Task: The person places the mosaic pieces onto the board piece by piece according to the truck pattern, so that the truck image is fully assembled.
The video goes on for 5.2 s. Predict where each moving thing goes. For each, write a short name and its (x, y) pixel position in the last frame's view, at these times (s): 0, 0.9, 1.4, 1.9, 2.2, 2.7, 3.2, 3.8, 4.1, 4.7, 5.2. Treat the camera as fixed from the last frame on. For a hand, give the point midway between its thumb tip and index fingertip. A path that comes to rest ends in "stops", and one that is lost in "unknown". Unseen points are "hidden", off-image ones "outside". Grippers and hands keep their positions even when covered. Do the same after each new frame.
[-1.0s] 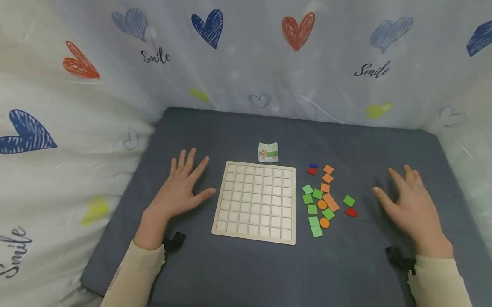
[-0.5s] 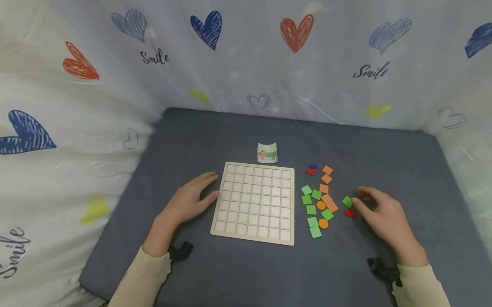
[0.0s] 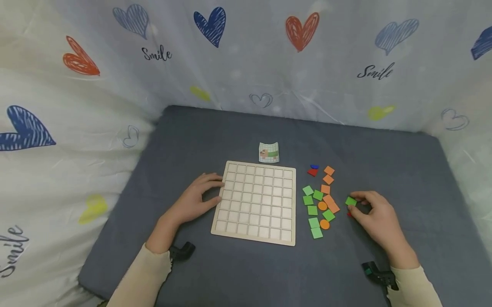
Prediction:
green square tile: (351, 201) (351, 202) (350, 199) (314, 198) (301, 200) (288, 201) stops
right hand: (348, 202) (349, 205) (348, 201) (313, 200) (299, 203) (286, 203) (284, 204) (287, 203) (286, 206) (295, 201) (313, 196)

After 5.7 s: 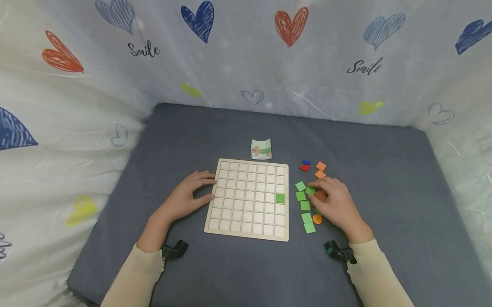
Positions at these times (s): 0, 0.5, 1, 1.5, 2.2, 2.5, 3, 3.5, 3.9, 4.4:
green square tile: (311, 191) (310, 192) (309, 191) (300, 195) (281, 207) stops
right hand: (307, 193) (308, 194) (308, 193) (298, 197) (278, 210) (277, 210) (278, 211) (279, 210) (296, 197) (302, 199)

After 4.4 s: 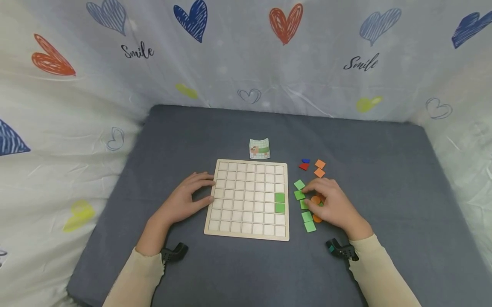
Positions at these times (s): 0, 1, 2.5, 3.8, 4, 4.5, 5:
green square tile: (304, 204) (305, 203) (303, 199) (270, 196) stops
right hand: (301, 198) (304, 206) (304, 201) (271, 199) stops

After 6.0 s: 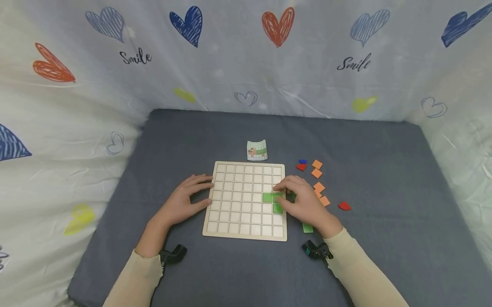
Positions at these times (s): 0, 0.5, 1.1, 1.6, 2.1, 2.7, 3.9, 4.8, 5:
green square tile: (295, 195) (295, 195) (295, 195) (295, 196) (295, 196) (295, 197) (290, 188) (258, 196) (257, 195)
right hand: (273, 196) (295, 193) (294, 196) (294, 198) (294, 198) (293, 199) (288, 190) (256, 197) (255, 197)

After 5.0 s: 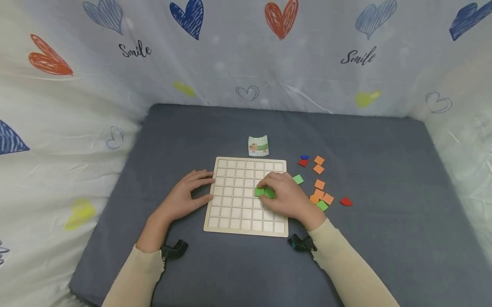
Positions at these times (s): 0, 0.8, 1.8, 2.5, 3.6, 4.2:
right hand: (257, 194) (256, 195) (262, 190) (287, 181) (295, 184) (295, 184)

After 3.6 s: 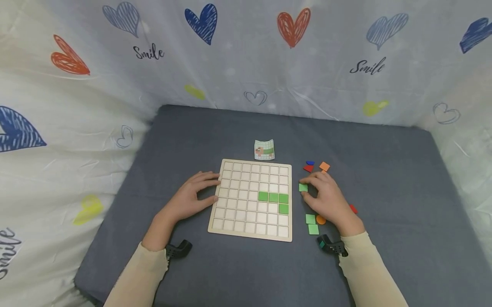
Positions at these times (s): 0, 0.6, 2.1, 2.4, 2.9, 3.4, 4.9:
light green square tile: (303, 188) (303, 188) (274, 205) stops
right hand: (300, 188) (300, 189) (269, 207) (269, 208) (269, 208) (270, 208) (315, 211)

